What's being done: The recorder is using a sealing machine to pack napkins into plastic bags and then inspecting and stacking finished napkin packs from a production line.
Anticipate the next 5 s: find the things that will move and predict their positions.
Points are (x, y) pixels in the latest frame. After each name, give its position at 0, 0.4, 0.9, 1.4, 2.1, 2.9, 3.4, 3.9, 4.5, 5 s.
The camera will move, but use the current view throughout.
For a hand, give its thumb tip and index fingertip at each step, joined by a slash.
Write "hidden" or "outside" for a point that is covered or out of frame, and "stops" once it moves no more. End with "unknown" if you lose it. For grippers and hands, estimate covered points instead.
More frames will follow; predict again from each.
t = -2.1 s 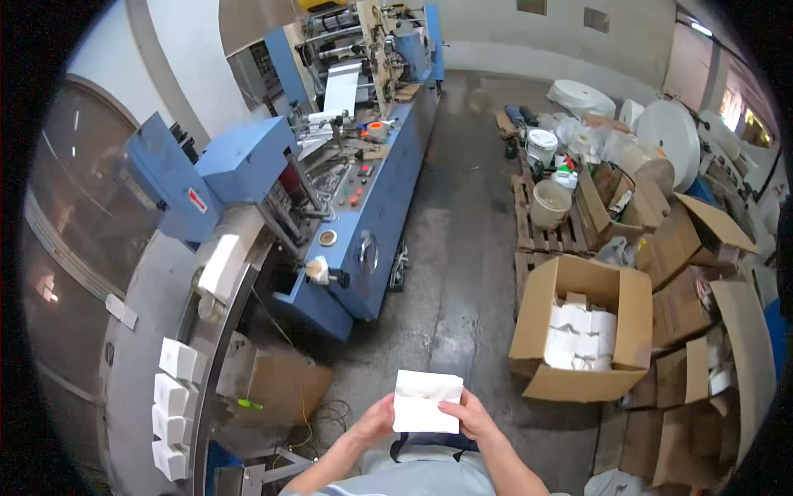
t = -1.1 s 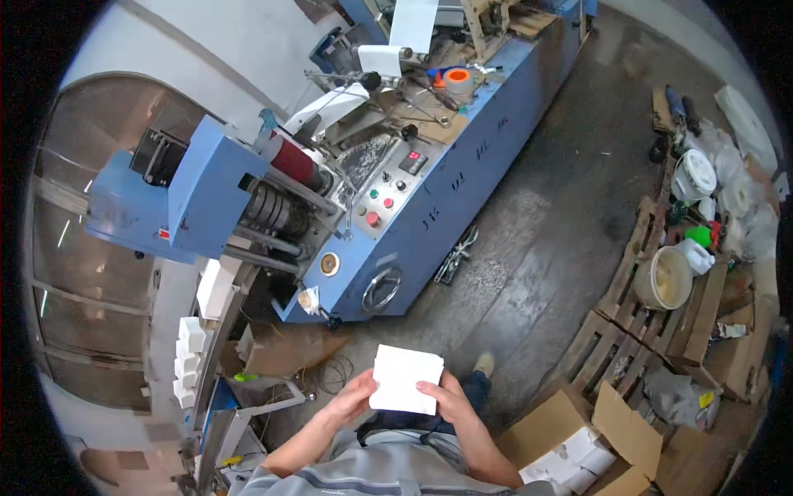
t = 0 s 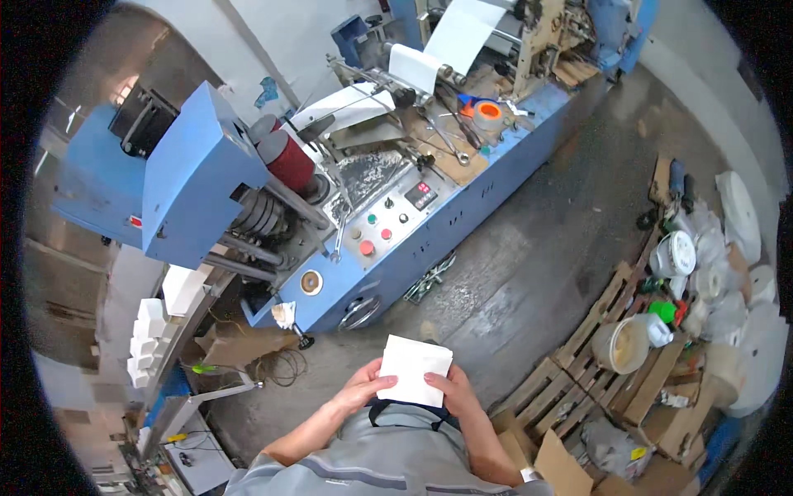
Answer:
stack of white napkins: (414, 371) (429, 305) (452, 237) (468, 225) (462, 290) (453, 345) (454, 348) (452, 352) (445, 357) (441, 355)
left hand: (400, 379)/(406, 362) (414, 312)/(418, 299) (445, 239)/(439, 237) (464, 223)/(456, 223) (449, 309)/(449, 304) (410, 361)/(431, 336) (408, 363)/(432, 335) unknown
right hand: (430, 377)/(432, 358) (444, 295)/(458, 273) (461, 223)/(455, 215) (476, 213)/(463, 210) (465, 268)/(452, 258) (451, 328)/(434, 303) unknown

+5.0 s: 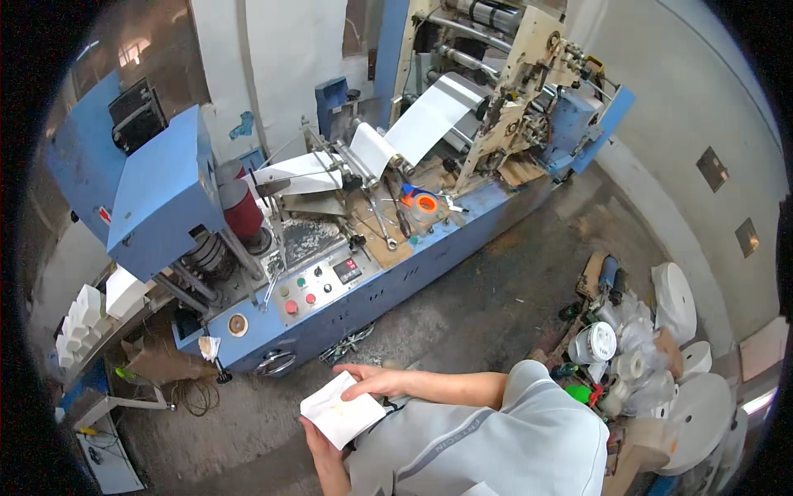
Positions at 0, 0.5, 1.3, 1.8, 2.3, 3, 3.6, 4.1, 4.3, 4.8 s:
stack of white napkins: (342, 409) (341, 407) (416, 364) (493, 315) (481, 328) (373, 399) (250, 462) (172, 466) (158, 457) (138, 435)
left hand: (302, 418)/(325, 395) (300, 415)/(324, 393) (382, 360)/(402, 348) (480, 301)/(482, 311) (482, 333)/(468, 327) (366, 413)/(360, 397) (256, 478)/(250, 467) (172, 479)/(172, 469) (158, 470)/(160, 461) (132, 441)/(137, 433)
right hand: (349, 397)/(338, 372) (349, 397)/(337, 369) (430, 353)/(413, 333) (507, 307)/(483, 302) (492, 318)/(475, 306) (377, 385)/(367, 364) (237, 452)/(240, 441) (165, 455)/(172, 445) (149, 447)/(158, 440) (135, 427)/(147, 422)

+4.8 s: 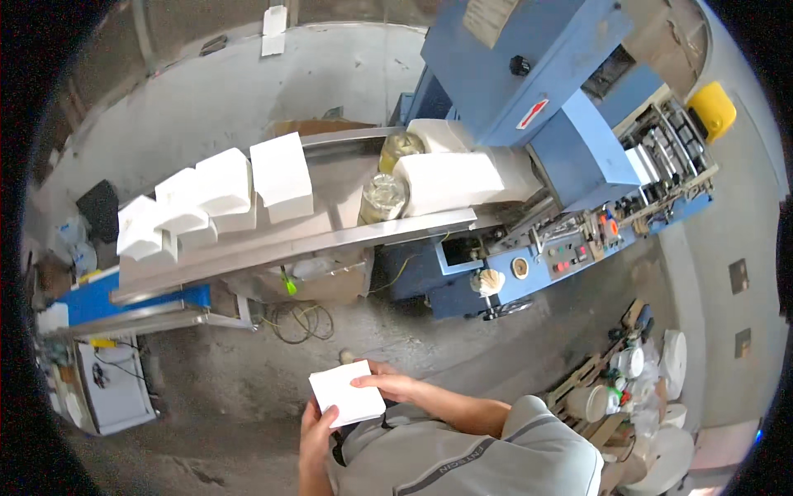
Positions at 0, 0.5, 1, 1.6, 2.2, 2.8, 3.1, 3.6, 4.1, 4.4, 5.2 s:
stack of white napkins: (347, 393) (331, 383) (357, 388) (438, 406) (455, 400) (489, 376) (490, 380) (474, 389) (475, 393) (478, 393) (493, 371)
left hand: (340, 408)/(333, 390) (322, 387)/(322, 373) (353, 393)/(350, 381) (439, 408)/(428, 404) (459, 403)/(444, 397) (488, 383)/(478, 374) (494, 384)/(486, 373) (474, 395)/(464, 381) (468, 394)/(463, 387) (455, 385)/(460, 386) (475, 367)/(480, 363)
right hand: (359, 382)/(352, 369) (347, 376)/(356, 355) (521, 331)/(527, 330) (574, 271)/(576, 261) (568, 275)/(566, 263) (523, 354)/(519, 355) (521, 355)/(497, 364) (501, 381)/(487, 360) (493, 387)/(485, 369) (499, 385)/(484, 373) unknown

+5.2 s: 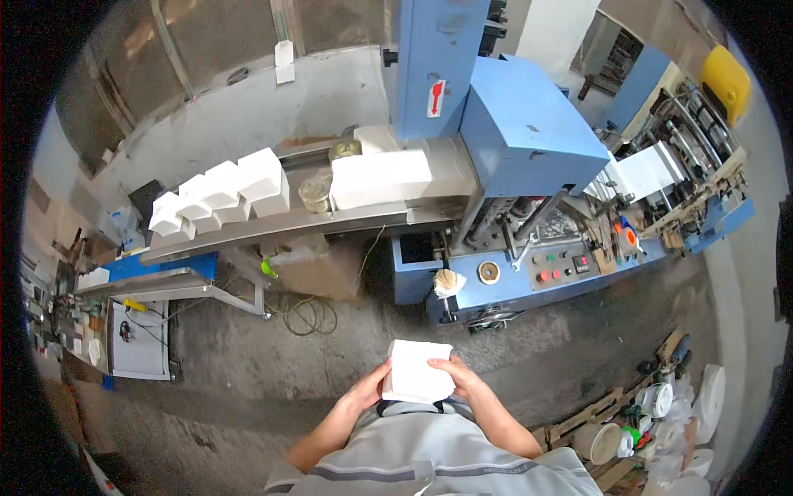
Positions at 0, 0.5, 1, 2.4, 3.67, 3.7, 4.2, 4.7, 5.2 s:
stack of white napkins: (419, 371) (421, 371) (418, 376) (393, 427) (413, 419) (416, 415) (422, 386) (420, 388) (416, 389)
left hand: (392, 360)/(409, 361) (409, 370)/(413, 363) (409, 377)/(412, 369) (391, 422)/(387, 425) (404, 418)/(408, 419) (406, 415)/(410, 415) (407, 381)/(414, 382) stops

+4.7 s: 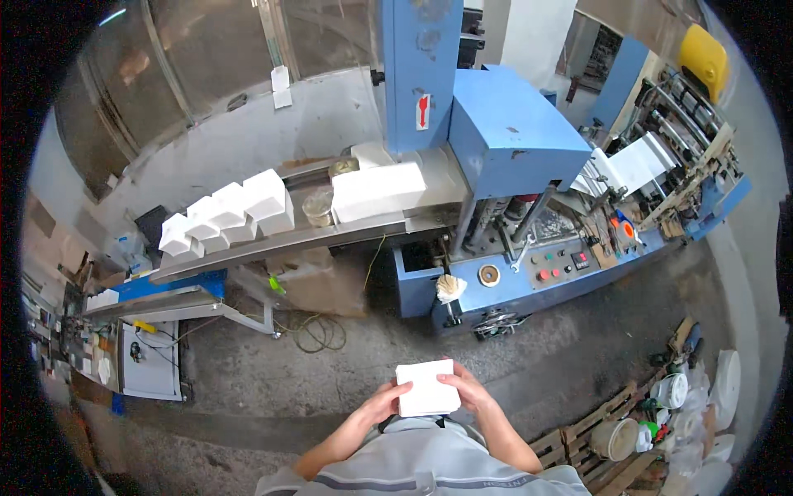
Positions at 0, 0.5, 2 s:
stack of white napkins: (428, 388) (424, 390) (349, 387)
left hand: (412, 383)/(421, 382) (411, 387)/(416, 383) (316, 382)/(339, 377)
right hand: (443, 376)/(442, 361) (440, 378)/(440, 360) (356, 377)/(366, 353)

